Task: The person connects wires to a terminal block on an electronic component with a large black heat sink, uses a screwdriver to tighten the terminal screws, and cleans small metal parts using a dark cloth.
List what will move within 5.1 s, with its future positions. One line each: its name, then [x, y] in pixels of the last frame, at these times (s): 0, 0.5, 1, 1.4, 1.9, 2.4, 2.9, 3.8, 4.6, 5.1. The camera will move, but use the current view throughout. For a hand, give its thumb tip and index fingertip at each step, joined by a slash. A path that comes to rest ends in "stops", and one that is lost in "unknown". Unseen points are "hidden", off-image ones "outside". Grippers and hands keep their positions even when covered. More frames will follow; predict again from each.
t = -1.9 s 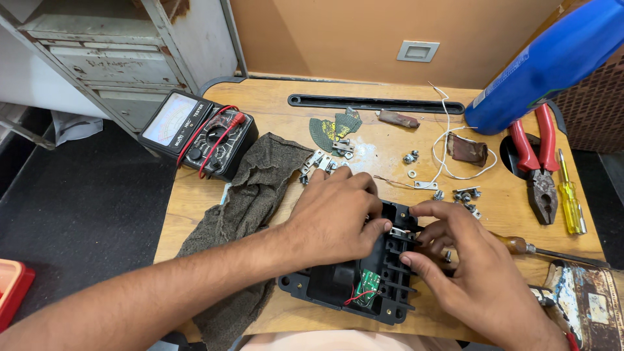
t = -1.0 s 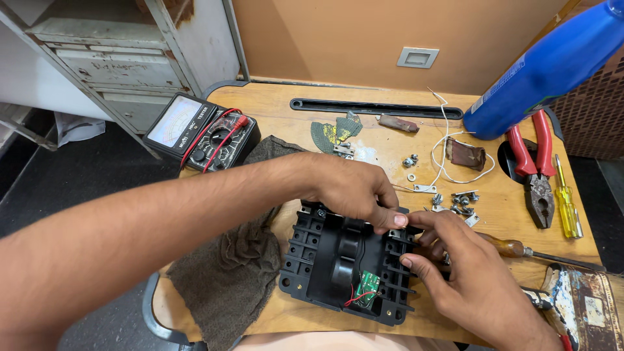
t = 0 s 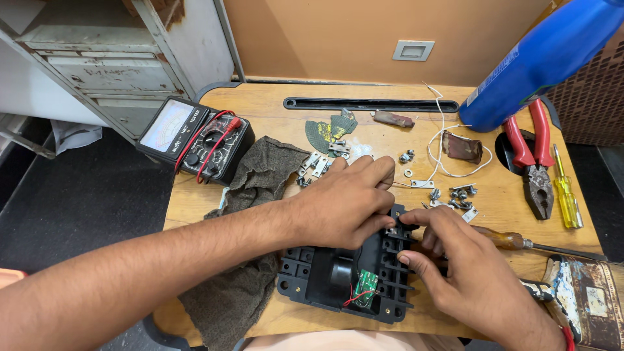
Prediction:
black plastic terminal housing: [345, 264] [344, 267] [344, 266] [346, 271] [346, 268] [346, 264] [344, 263] [334, 266] stops
short white wire: hidden hidden hidden hidden hidden [389, 231] [379, 223] [372, 224] [355, 228] [349, 232]
left hand: [387, 230]/[372, 217] [378, 232]/[370, 219] [371, 238]/[371, 228] [373, 246]/[366, 236] [373, 242]/[368, 236] [376, 232]/[370, 224] [362, 227]/[367, 230] [359, 218]/[365, 216] [343, 200]/[353, 200] [338, 201]/[348, 200]
right hand: [403, 263]/[406, 221] [403, 264]/[407, 224] [403, 263]/[412, 230] [402, 261]/[415, 224] [399, 256]/[428, 219] [401, 256]/[428, 219] [398, 243]/[398, 232] [378, 234]/[386, 240] [358, 224]/[404, 248] [357, 241]/[399, 242]

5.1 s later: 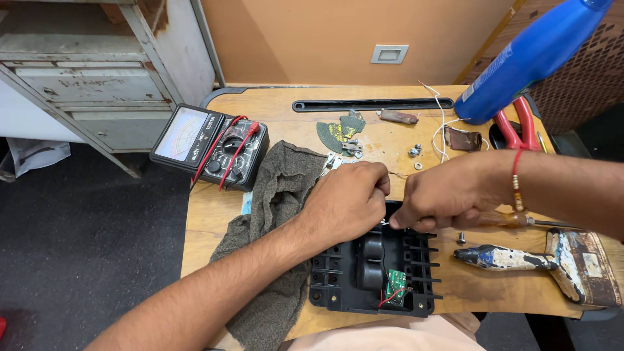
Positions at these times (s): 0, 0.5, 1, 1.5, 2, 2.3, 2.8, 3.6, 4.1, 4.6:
short white wire: [384, 222] [397, 215] [403, 221] [401, 222] [406, 220] [410, 217] [409, 217] [406, 222] stops
left hand: [373, 193]/[379, 192] [380, 206]/[388, 205] [387, 218]/[391, 215] [389, 222]/[380, 219] [398, 224]/[382, 216] [397, 221]/[385, 212] [397, 223]/[390, 210] [387, 227]/[387, 220] [390, 224]/[377, 220] [391, 228]/[381, 224]
right hand: [391, 231]/[435, 227] [405, 213]/[438, 232] [415, 225]/[433, 246] [410, 226]/[427, 243] [443, 221]/[454, 222] [441, 237]/[440, 227] [422, 220]/[431, 241] [435, 246]/[433, 236] [446, 222]/[447, 224] [434, 261]/[435, 213]

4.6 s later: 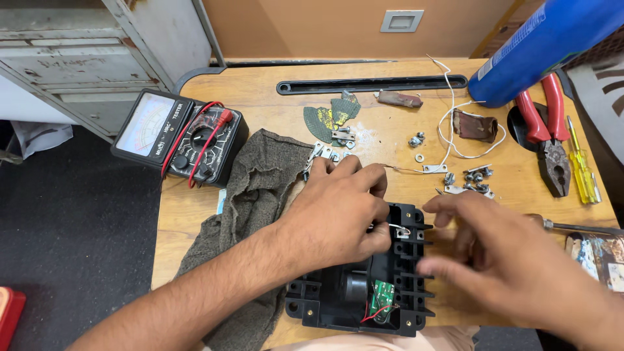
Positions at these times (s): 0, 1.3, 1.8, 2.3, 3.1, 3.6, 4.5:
black plastic terminal housing: [357, 268] [371, 260] [373, 263] [370, 247] stops
short white wire: [395, 226] [399, 205] [396, 210] [371, 207] stops
steel screw with washer: [420, 137] [420, 137] [420, 137] [420, 137] [420, 137] [420, 137] [445, 142]
left hand: [379, 235]/[368, 229] [392, 220]/[382, 216] [389, 223]/[381, 219] [331, 185]/[327, 178] [282, 181]/[291, 156] [291, 171]/[296, 147] [362, 188]/[373, 170]
right hand: [426, 272]/[432, 216] [427, 297]/[456, 234] [473, 242]/[458, 186] [359, 136]/[349, 131] [384, 88]/[374, 79] [445, 133]/[431, 123] [457, 131]/[448, 125]

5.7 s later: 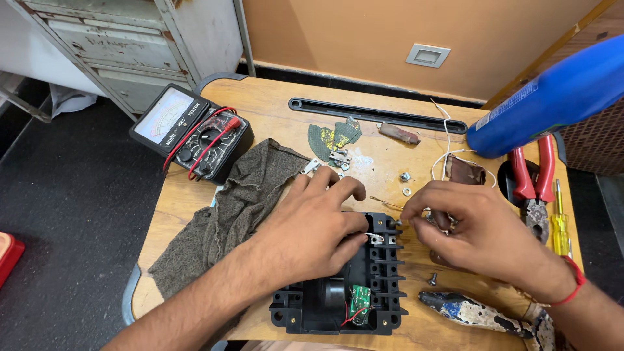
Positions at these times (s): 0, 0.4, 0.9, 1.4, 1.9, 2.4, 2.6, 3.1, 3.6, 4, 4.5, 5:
short white wire: [371, 235] [371, 234] [370, 233] [375, 236] [389, 245] [343, 263] stops
steel screw with washer: [400, 222] [413, 241] hidden hidden hidden [445, 266] [446, 261] [450, 256] [442, 258] [441, 254] [435, 254] [463, 245]
left hand: [359, 244]/[356, 230] [356, 240]/[356, 231] [357, 239]/[356, 228] [363, 240]/[361, 224] [377, 245]/[377, 230] [446, 286]/[435, 273] [440, 275]/[433, 266] [445, 270]/[441, 259] [433, 269]/[437, 260] [427, 264]/[429, 257] [424, 257]/[424, 254] outside
right hand: [423, 227]/[411, 216] [430, 241]/[421, 225] [411, 260]/[404, 241] [420, 261]/[412, 240] [420, 259]/[421, 245] [448, 274]/[471, 272] [460, 279]/[480, 273] [459, 277]/[466, 263] [455, 270]/[445, 243] [456, 265]/[451, 249] [447, 264]/[446, 246] [472, 255]/[476, 239]

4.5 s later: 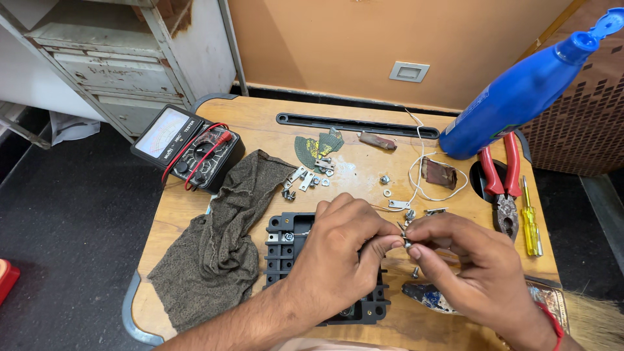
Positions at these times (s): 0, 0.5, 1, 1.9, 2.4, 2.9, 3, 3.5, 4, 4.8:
black plastic terminal housing: [326, 267] [326, 267] [326, 267] [326, 267] [326, 267] [322, 269] [322, 268] [319, 275] [317, 278] [315, 280]
short white wire: [305, 233] [305, 233] [305, 233] [305, 233] [305, 233] [354, 229] [353, 230] [351, 228] [347, 231] [342, 232]
steel screw with washer: [408, 243] [436, 236] [430, 241] [425, 245] [420, 243] [382, 243] [379, 236] [371, 234] [366, 234] [363, 238]
left hand: [393, 241]/[393, 239] outside/[434, 343] outside outside outside/[397, 338] [344, 230]/[340, 222] [344, 231]/[340, 222] [343, 232]/[336, 225] [343, 235]/[335, 224] [343, 244]/[330, 234]
right hand: [417, 250]/[416, 234] [442, 243]/[445, 228] [438, 248]/[439, 233] [433, 253]/[434, 238] [427, 254]/[427, 241] [390, 246]/[384, 237] [389, 240]/[380, 234] [379, 233]/[370, 229] [373, 231]/[370, 232] [365, 243]/[373, 243]

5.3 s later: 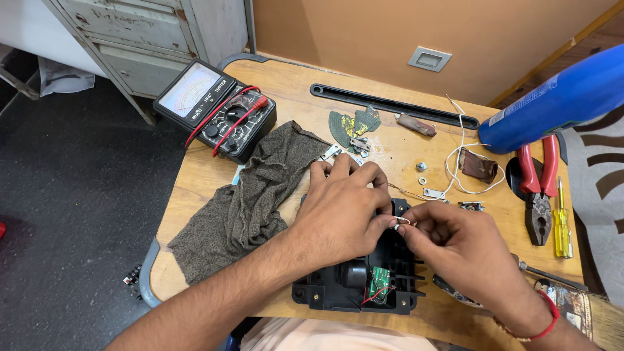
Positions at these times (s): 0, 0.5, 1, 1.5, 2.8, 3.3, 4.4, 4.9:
left hand: [387, 225]/[378, 216] [379, 234]/[373, 226] [379, 231]/[372, 226] [380, 222]/[380, 216] [391, 234]/[380, 223] [394, 233]/[382, 223] [394, 227]/[394, 219] [396, 232]/[395, 218]

